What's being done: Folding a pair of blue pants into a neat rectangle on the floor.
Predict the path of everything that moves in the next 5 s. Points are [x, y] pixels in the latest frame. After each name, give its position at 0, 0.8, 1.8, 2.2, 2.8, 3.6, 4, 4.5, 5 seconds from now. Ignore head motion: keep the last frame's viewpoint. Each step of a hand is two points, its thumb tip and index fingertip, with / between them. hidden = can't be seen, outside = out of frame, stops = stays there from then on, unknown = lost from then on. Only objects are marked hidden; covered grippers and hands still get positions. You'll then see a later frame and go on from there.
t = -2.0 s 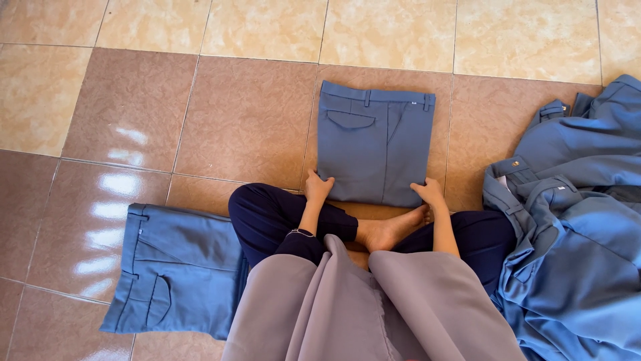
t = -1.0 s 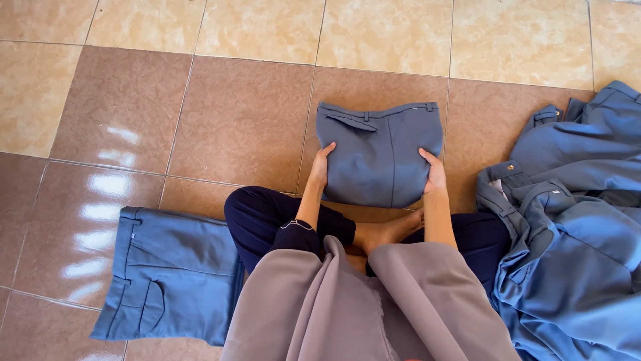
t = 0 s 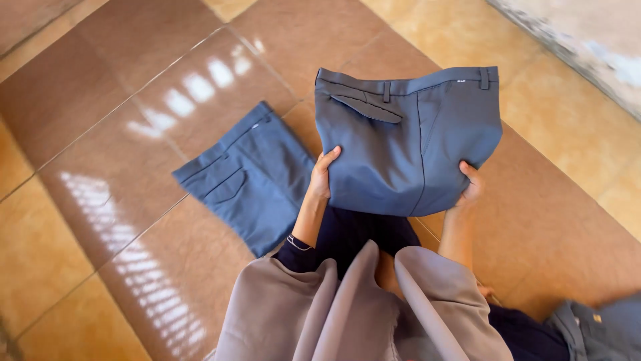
folded blue pants: [403, 140] [250, 170] [260, 172] stops
left hand: [342, 146]/[341, 145] [218, 196]/[224, 205] [254, 212]/[214, 208] [266, 194]/[241, 187] [268, 194]/[246, 188] [377, 151]/[360, 126] [466, 190]/[462, 158] [583, 302]/[594, 267] outside
right hand: [465, 160]/[461, 141] [285, 156]/[292, 151] [298, 162]/[296, 142] [280, 174]/[281, 156] [284, 174]/[283, 154] [385, 147]/[399, 124] [490, 195]/[515, 182] [609, 328]/outside outside

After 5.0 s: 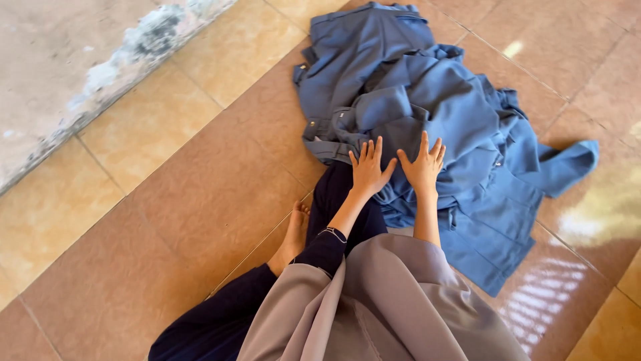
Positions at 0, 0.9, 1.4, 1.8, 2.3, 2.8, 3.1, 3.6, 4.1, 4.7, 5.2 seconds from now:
loose blue pants: [411, 115] [404, 117] [394, 119] [373, 130] [266, 144] [189, 210] [184, 211] [196, 202] [199, 203] [212, 192] [199, 210]
left hand: [396, 160]/[380, 137] [368, 161]/[351, 146] [364, 156]/[349, 140] [341, 154]/[317, 139] [251, 174]/[211, 176] [184, 230]/[139, 259] [237, 242]/[198, 242] [224, 253]/[194, 264] [233, 249]/[213, 243] [210, 260]/[209, 261] [151, 279]/[149, 283]
right hand: [397, 152]/[425, 132] [369, 176]/[369, 157] [408, 157]/[432, 124] [385, 140]/[404, 112] [288, 129]/[292, 106] [233, 181]/[239, 151] [237, 240]/[233, 219] [265, 195]/[263, 176] [259, 248]/[235, 233] [271, 194]/[271, 193] [251, 218]/[244, 211]

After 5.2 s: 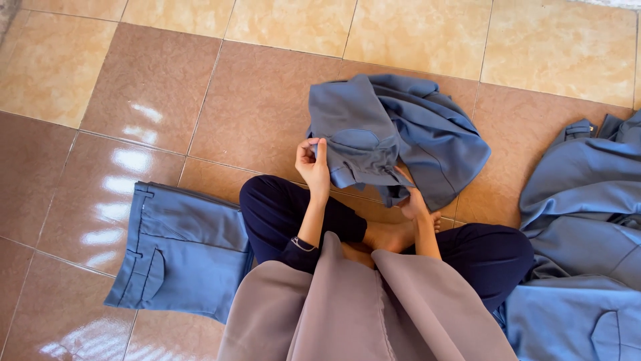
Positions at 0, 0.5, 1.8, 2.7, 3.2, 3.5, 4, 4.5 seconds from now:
loose blue pants: [393, 135] [397, 135] [392, 139] [390, 137] [385, 142] [388, 144] [387, 145] [413, 116]
left hand: [321, 140]/[317, 142] [399, 145]/[389, 116] [368, 174]/[358, 168] [343, 157]/[332, 145] [343, 165]/[330, 135] [347, 182]/[357, 163] [338, 160]/[357, 158] [306, 108]/[325, 110]
right hand: [399, 178]/[397, 167] [432, 172]/[438, 171] [406, 136]/[409, 130] [413, 112]/[418, 109] [346, 185]/[342, 168] [360, 153]/[335, 150] [379, 128]/[370, 118] [444, 128]/[449, 136]

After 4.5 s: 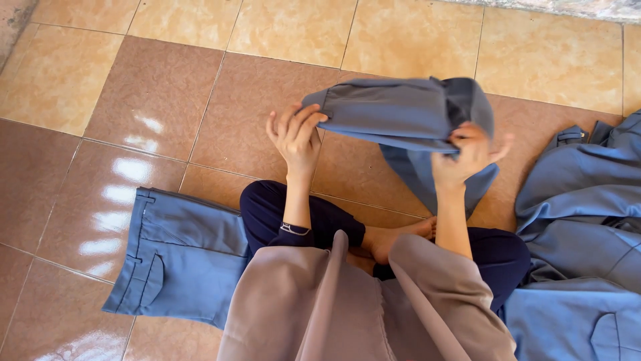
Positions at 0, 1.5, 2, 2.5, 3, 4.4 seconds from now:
loose blue pants: [411, 122] [378, 150] [376, 147] [386, 141] [360, 153] [386, 141]
left hand: [308, 115]/[326, 117] [300, 131]/[313, 120] [320, 134]/[335, 125] [316, 129]/[319, 116] [300, 125]/[305, 114] [294, 153]/[293, 144]
right hand: [441, 133]/[446, 141] [370, 210]/[372, 207] [366, 185]/[362, 177] [456, 134]/[453, 145] [384, 207]/[390, 205] [436, 196]/[436, 192]

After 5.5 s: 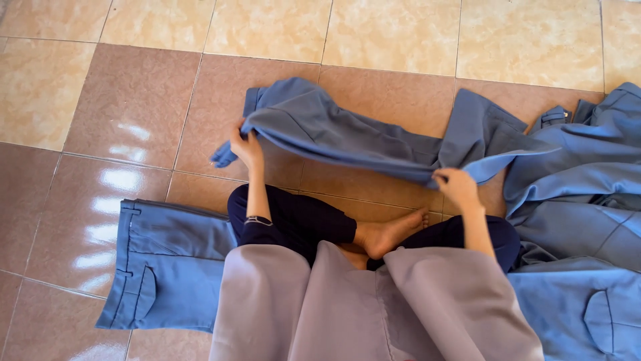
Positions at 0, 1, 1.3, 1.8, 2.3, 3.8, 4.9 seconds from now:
loose blue pants: [371, 140] [372, 133] [403, 120] [438, 106] [422, 119] [333, 117] [333, 117]
left hand: [248, 130]/[245, 119] [274, 172]/[267, 161] [284, 133]/[281, 125] [421, 165]/[424, 169] [309, 114]/[317, 117] [308, 167]/[301, 137] [290, 169]/[273, 145]
right hand: [436, 176]/[432, 174] [448, 184]/[450, 180] [448, 187]/[450, 184] [446, 192]/[449, 188] [446, 192]/[447, 189] [427, 169]/[428, 169] [466, 174]/[473, 169]

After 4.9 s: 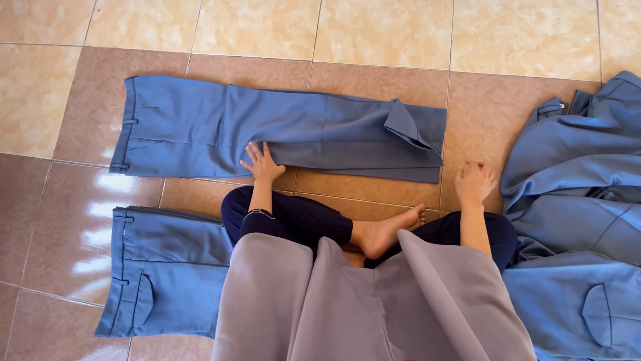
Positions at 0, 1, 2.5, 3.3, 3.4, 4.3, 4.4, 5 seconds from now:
loose blue pants: [280, 130] [284, 130] [336, 137] [309, 131] [309, 132] [281, 130] [281, 129] [309, 126]
left hand: [282, 167]/[264, 143] [293, 159]/[288, 139] [312, 165]/[302, 150] [386, 169]/[378, 162] [381, 167]/[374, 157] [288, 156]/[275, 144] [288, 157]/[275, 144] [316, 166]/[300, 140]
right hand: [461, 167]/[467, 162] [428, 167]/[431, 164] [494, 157]/[504, 154] [388, 177]/[389, 176] [381, 182]/[386, 173] [379, 180]/[383, 165] [381, 178]/[382, 165] [426, 155]/[423, 149]

